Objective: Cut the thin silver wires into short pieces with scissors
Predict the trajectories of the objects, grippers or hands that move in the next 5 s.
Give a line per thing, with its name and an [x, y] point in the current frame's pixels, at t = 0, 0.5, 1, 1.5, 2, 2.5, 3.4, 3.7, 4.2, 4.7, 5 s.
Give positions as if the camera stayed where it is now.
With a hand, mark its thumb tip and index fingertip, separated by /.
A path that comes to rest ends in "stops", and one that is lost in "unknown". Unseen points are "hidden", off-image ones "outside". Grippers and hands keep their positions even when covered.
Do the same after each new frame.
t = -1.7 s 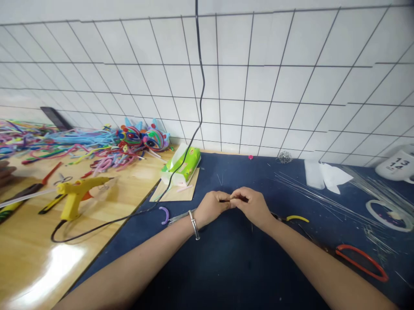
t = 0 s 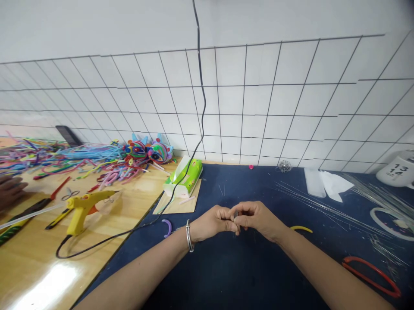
bundle of short silver wires: [233, 219] [236, 217] [237, 217] [235, 214] [226, 222] [229, 219] [234, 214] [233, 216] [231, 210] stops
left hand: [240, 229]/[241, 233] [240, 218]/[242, 222] [239, 216]/[242, 219] [236, 214]/[242, 217] [213, 200]/[235, 199] [213, 202]/[239, 199] [236, 220]/[240, 218] [235, 224]/[237, 224] [229, 216]/[234, 214] [228, 215]/[235, 211] [227, 215]/[232, 213]
right hand: [236, 219]/[232, 218] [238, 211]/[238, 213] [240, 207]/[238, 209] [240, 208]/[242, 216] [230, 216]/[229, 218] [225, 225]/[223, 228] [237, 214]/[235, 216] [236, 217]/[233, 218] [236, 214]/[233, 210] stops

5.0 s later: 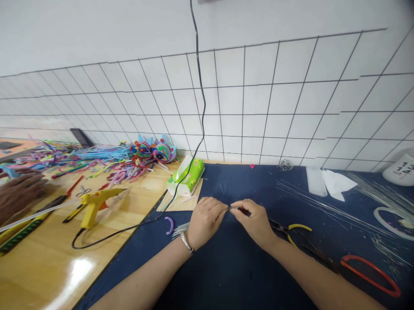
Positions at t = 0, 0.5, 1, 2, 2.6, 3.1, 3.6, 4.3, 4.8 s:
bundle of short silver wires: [231, 207] [230, 209] [232, 209] [240, 225] [241, 225] [241, 221] [236, 212] [238, 219] [239, 223]
left hand: [226, 212]/[230, 210] [226, 211]/[229, 211] [227, 212]/[230, 212] [239, 223]/[240, 227] [239, 225]/[239, 228] [236, 220]/[236, 224] [218, 190]/[218, 194] [227, 187]/[225, 185] [231, 185]/[229, 181]
right hand: [236, 210]/[231, 208] [235, 210]/[232, 207] [239, 203]/[237, 214] [246, 209]/[254, 217] [245, 210]/[252, 218] [245, 206]/[253, 213] [246, 200]/[251, 208] [245, 208]/[252, 215] [246, 211]/[251, 217]

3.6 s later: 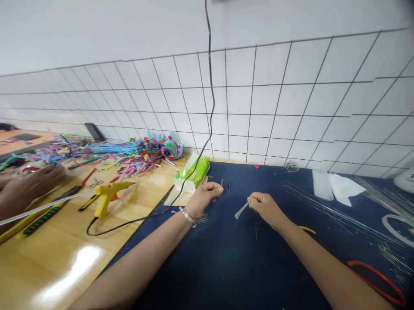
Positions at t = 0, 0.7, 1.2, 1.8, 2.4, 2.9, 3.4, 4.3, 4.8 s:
bundle of short silver wires: [241, 210] [242, 218] [243, 221] [242, 221] [242, 220] [242, 220] [243, 218] [239, 189] [239, 188]
few short silver wire offcuts: [222, 183] hidden hidden [236, 191] [236, 193] [234, 195] [232, 197] [235, 202] [237, 204]
left hand: [224, 188]/[224, 192] [232, 186]/[230, 184] [236, 184]/[234, 180] [237, 189]/[234, 190] [236, 196]/[236, 195] unknown
right hand: [251, 199]/[256, 207] [249, 207]/[257, 215] [250, 210]/[255, 217] [249, 211]/[253, 217] [248, 210]/[251, 216] [249, 211]/[252, 217] [250, 208]/[255, 215] [242, 185]/[246, 192] [244, 181]/[246, 191]

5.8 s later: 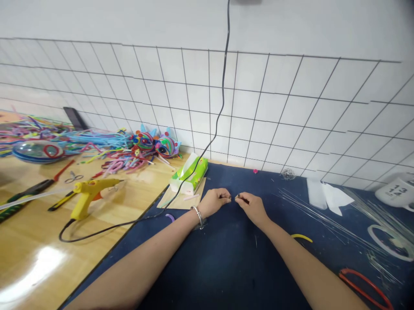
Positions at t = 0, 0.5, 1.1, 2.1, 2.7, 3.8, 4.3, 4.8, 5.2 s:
bundle of short silver wires: [237, 197] [237, 197] [237, 198] [237, 198] [237, 198] [236, 198] [236, 199] [236, 200] [231, 205]
few short silver wire offcuts: [230, 199] [228, 198] [230, 200] [216, 189] [216, 191] hidden hidden hidden hidden
left hand: [229, 200]/[230, 201] [228, 199]/[228, 200] [229, 200]/[230, 202] [215, 193]/[216, 193] [216, 194]/[216, 192] [236, 207]/[236, 203] [238, 209]/[236, 206] [236, 209]/[235, 204] [223, 195]/[223, 195]
right hand: [240, 198]/[238, 200] [240, 200]/[239, 203] [239, 200]/[238, 202] [239, 200]/[238, 203] [239, 200]/[238, 203] [239, 199]/[239, 205] [238, 201]/[238, 206] [238, 201]/[239, 207] [233, 207]/[235, 210]

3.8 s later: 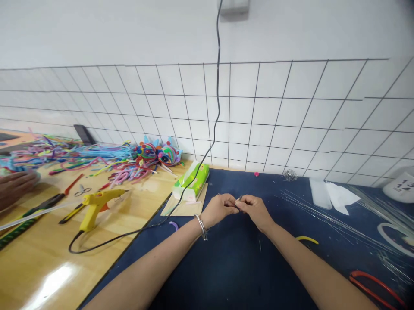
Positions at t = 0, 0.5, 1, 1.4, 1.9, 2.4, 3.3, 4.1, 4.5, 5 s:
bundle of short silver wires: [237, 201] [237, 203] [237, 204] [232, 209] [228, 201] [232, 205] [241, 210] [242, 224] [255, 234] [260, 240]
red-handled scissors: [364, 284] [364, 284] [364, 284] [364, 284] [364, 284] [364, 284] [364, 284] [364, 302] [355, 301] hidden
left hand: [238, 211]/[237, 207] [239, 212]/[237, 209] [238, 213]/[237, 207] [224, 199]/[224, 199] [217, 198]/[216, 200] [232, 212]/[232, 205] [241, 220]/[242, 212] [243, 229]/[243, 231] [258, 245]/[256, 245] [263, 254]/[266, 242]
right hand: [239, 202]/[240, 208] [238, 205]/[240, 209] [239, 205]/[240, 211] [234, 211]/[236, 214] [228, 198]/[231, 203] [233, 206]/[235, 212] [241, 212]/[243, 217] [372, 286]/[357, 271] outside/[351, 285] unknown

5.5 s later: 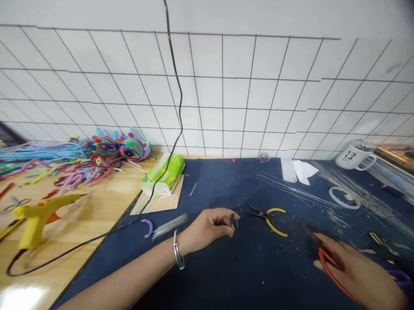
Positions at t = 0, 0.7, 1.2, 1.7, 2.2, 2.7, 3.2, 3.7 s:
bundle of short silver wires: [233, 220] [244, 239] [275, 259] [282, 259] [303, 280] [297, 279] [284, 264] [209, 204]
red-handled scissors: hidden [275, 259] [309, 290] [319, 295] outside [336, 309] [333, 282] [321, 253]
left hand: [234, 232]/[239, 220] [248, 251]/[260, 241] [280, 273]/[294, 271] [286, 273]/[301, 271] [309, 296]/[325, 289] [301, 295]/[315, 290] [288, 280]/[299, 268] [212, 209]/[214, 208]

